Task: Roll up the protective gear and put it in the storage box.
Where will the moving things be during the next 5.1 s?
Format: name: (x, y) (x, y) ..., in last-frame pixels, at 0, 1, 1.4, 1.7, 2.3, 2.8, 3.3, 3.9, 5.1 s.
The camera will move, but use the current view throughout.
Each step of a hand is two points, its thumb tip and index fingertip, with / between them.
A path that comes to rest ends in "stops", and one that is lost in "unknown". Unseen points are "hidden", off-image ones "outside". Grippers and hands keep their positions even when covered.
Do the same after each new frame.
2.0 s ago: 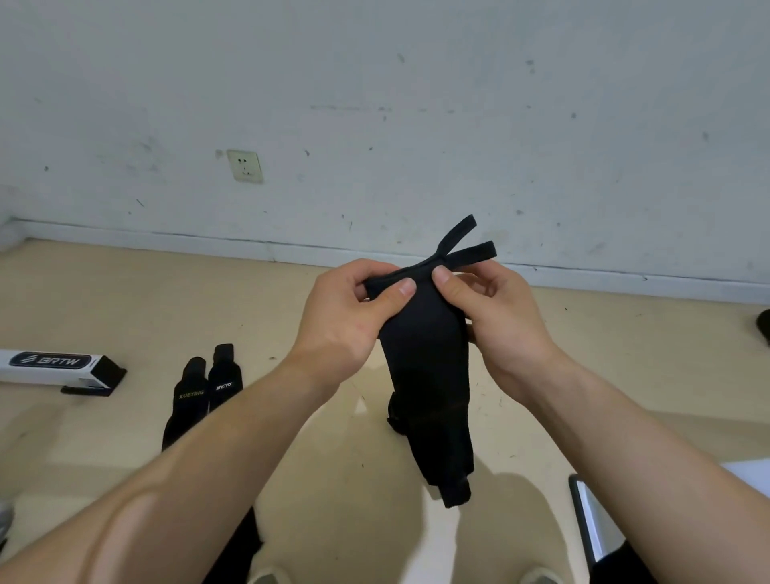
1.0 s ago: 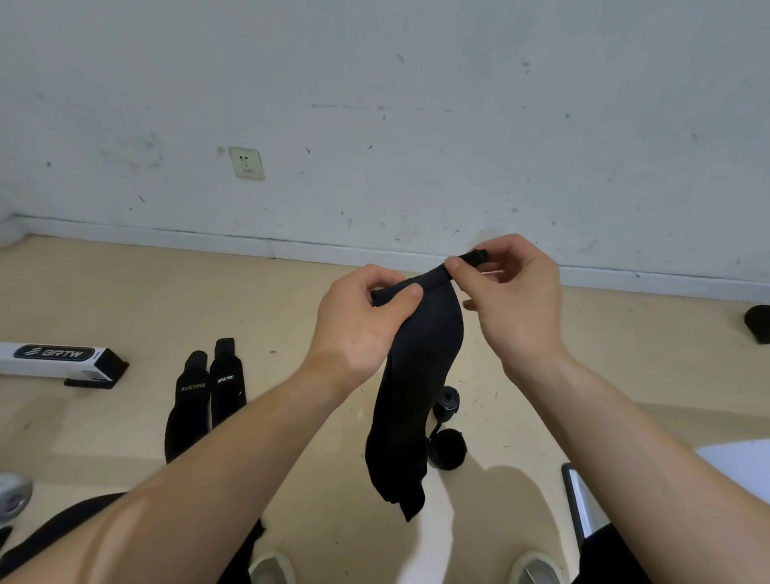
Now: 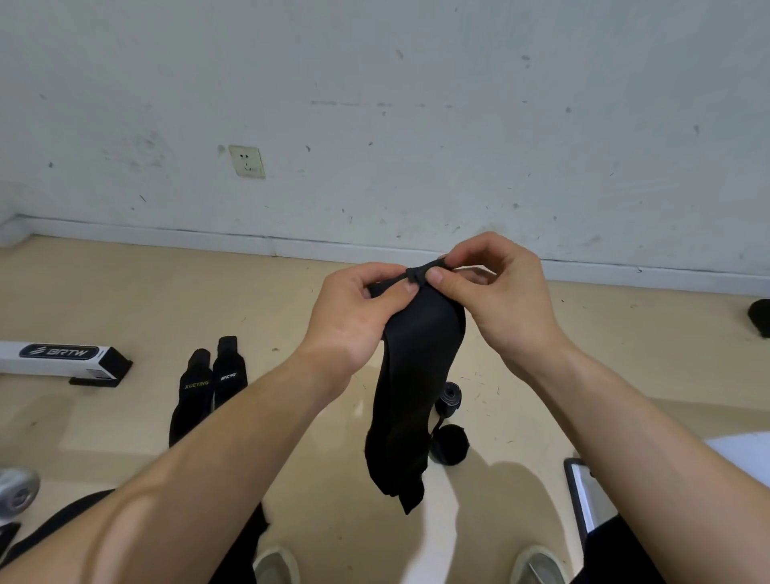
pair of black wrist wraps: (410, 371) (412, 366) (410, 367) (423, 359) (407, 373) (407, 360) stops
left hand: (408, 285)/(420, 275) (425, 292)/(413, 285) (423, 302)/(418, 288) (411, 281)/(424, 284) (407, 292)/(409, 271) (413, 277)/(416, 280) (397, 286)/(399, 266) (416, 289)/(405, 278) (408, 290)/(392, 282)
right hand: (429, 274)/(445, 263) (444, 292)/(444, 277) (436, 280)/(436, 278) (438, 279)/(442, 266) (432, 276)/(428, 276) (428, 296)/(428, 279) (424, 267)/(408, 277) (429, 269)/(418, 279) (414, 267)/(405, 284)

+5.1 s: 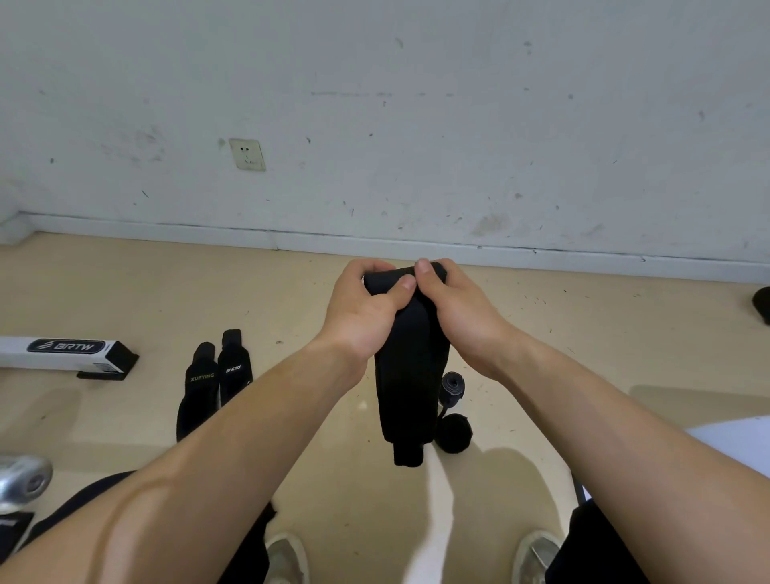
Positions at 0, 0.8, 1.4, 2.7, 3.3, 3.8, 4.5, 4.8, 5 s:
pair of black wrist wraps: (409, 349) (410, 341) (408, 338) (410, 343) (421, 339) (410, 336) (411, 335) (420, 335) (411, 330)
left hand: (411, 278)/(395, 270) (406, 272)/(398, 261) (395, 255)/(396, 262) (415, 249)/(414, 273) (416, 262)/(403, 257) (406, 262)/(406, 263) (406, 267)/(399, 259) (411, 251)/(419, 272) (403, 252)/(406, 259)
right hand: (416, 255)/(407, 272) (422, 252)/(415, 268) (421, 256)/(414, 265) (418, 268)/(417, 268) (424, 257)/(420, 267) (430, 243)/(415, 256) (421, 249)/(416, 262) (424, 262)/(422, 259) (424, 254)/(419, 255)

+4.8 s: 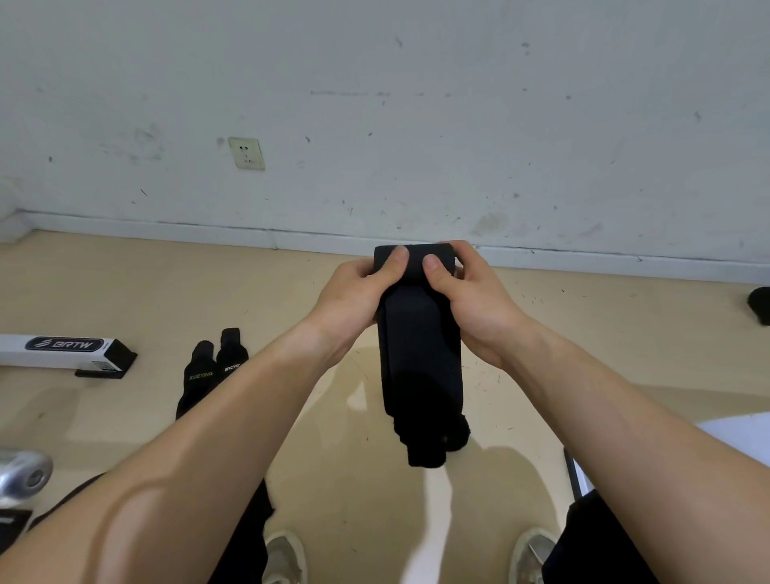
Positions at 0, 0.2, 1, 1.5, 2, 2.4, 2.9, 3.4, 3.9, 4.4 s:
pair of black wrist wraps: (419, 332) (409, 327) (409, 333) (416, 334) (415, 325) (410, 328) (412, 319) (412, 309) (415, 309) (393, 299)
left hand: (410, 249)/(417, 270) (401, 250)/(405, 257) (406, 248)/(417, 268) (414, 251)/(411, 267) (408, 264)/(404, 268) (410, 250)/(418, 281) (412, 262)/(404, 267) (416, 245)/(415, 265) (405, 264)/(408, 265) (365, 236)/(395, 255)
right hand: (423, 260)/(420, 257) (422, 252)/(417, 253) (421, 257)/(411, 268) (422, 258)/(414, 268) (418, 246)/(403, 267) (415, 267)/(411, 272) (416, 260)/(406, 268) (418, 249)/(411, 260) (419, 243)/(411, 260) (413, 262)/(419, 263)

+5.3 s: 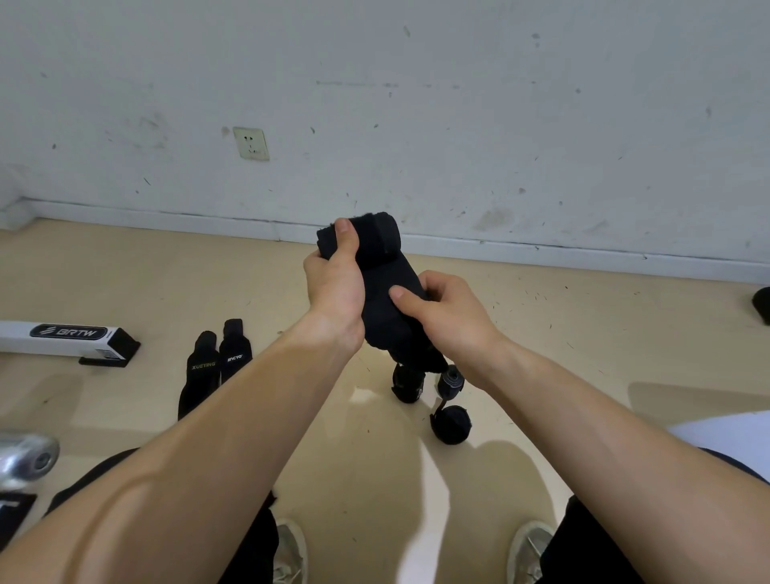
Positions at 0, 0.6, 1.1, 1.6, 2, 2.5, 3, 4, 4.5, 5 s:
pair of black wrist wraps: (385, 279) (366, 267) (347, 260) (389, 277) (435, 304) (427, 312) (429, 314) (425, 294) (426, 287) (393, 272)
left hand: (344, 220)/(355, 245) (320, 203)/(334, 226) (291, 196)/(304, 216) (356, 215)/(371, 229) (425, 245)/(410, 249) (414, 269)/(441, 275) (425, 252)/(447, 275) (421, 256)/(429, 270) (431, 272)/(425, 261) (383, 244)/(393, 252)
right hand: (394, 288)/(413, 307) (397, 285)/(416, 279) (390, 318)/(403, 347) (390, 291)/(407, 269) (436, 232)/(419, 255) (432, 254)/(414, 266) (430, 246)/(418, 264) (423, 263)/(422, 250) (432, 254)/(432, 247) (444, 279)/(424, 249)

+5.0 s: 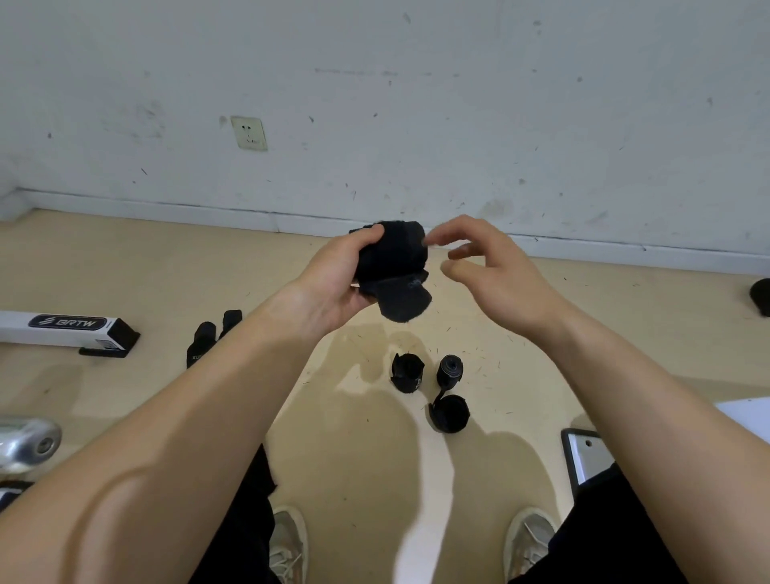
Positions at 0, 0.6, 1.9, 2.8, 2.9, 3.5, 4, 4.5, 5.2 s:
pair of black wrist wraps: (392, 259) (416, 280) (451, 288) (402, 263) (404, 265) (424, 262) (430, 277) (421, 304) (408, 370)
left hand: (382, 231)/(393, 240) (409, 269)/(435, 268) (458, 275)/(448, 264) (394, 243)/(403, 259) (404, 246)/(413, 264) (418, 241)/(415, 254) (410, 232)/(413, 232) (407, 272)/(415, 281) (398, 347)/(402, 364)
right hand: (443, 265)/(424, 235) (435, 263)/(437, 260) (468, 255)/(462, 250) (416, 294)/(407, 297) (423, 288)/(410, 290) (431, 271)/(433, 257) (427, 269)/(423, 247) (420, 286)/(412, 279) (413, 362)/(405, 369)

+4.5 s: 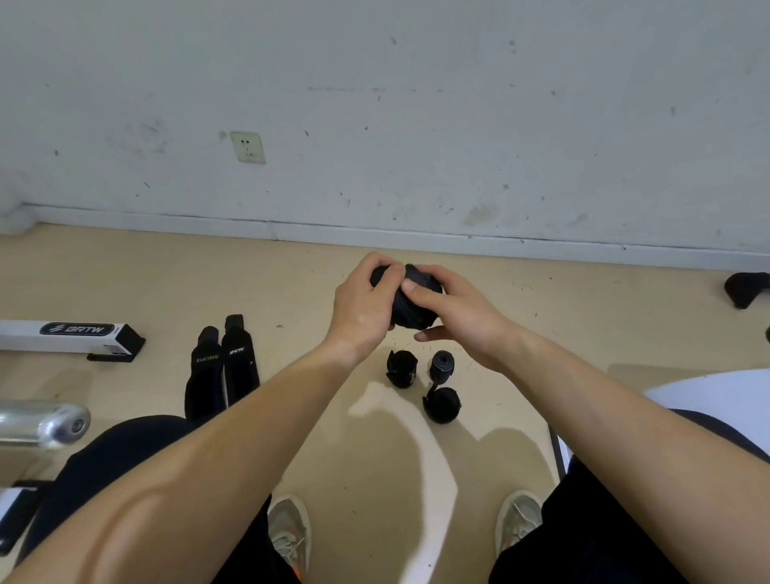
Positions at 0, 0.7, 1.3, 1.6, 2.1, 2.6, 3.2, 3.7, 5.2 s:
pair of black wrist wraps: (409, 297) (400, 362) (405, 398) (402, 403) (404, 399) (406, 399) (406, 399) (406, 399) hidden
black wrist wrap with white logo: (242, 373) (242, 373) (242, 373) (242, 373) (242, 373) (242, 373) (242, 373) (221, 363) (421, 305)
left hand: (394, 267)/(401, 275) (390, 338)/(395, 355) (386, 390)/(388, 390) (384, 397)/(390, 395) (381, 399)/(380, 398) (296, 436)/(298, 434) (256, 472)/(225, 478) (260, 435)/(258, 451) (391, 219)/(370, 253)
right hand: (405, 279)/(398, 273) (403, 350)/(397, 358) (388, 404)/(402, 393) (389, 408)/(399, 400) (399, 416)/(405, 400) (328, 427)/(333, 420) (272, 461)/(280, 451) (276, 450)/(279, 455) (429, 241)/(418, 250)

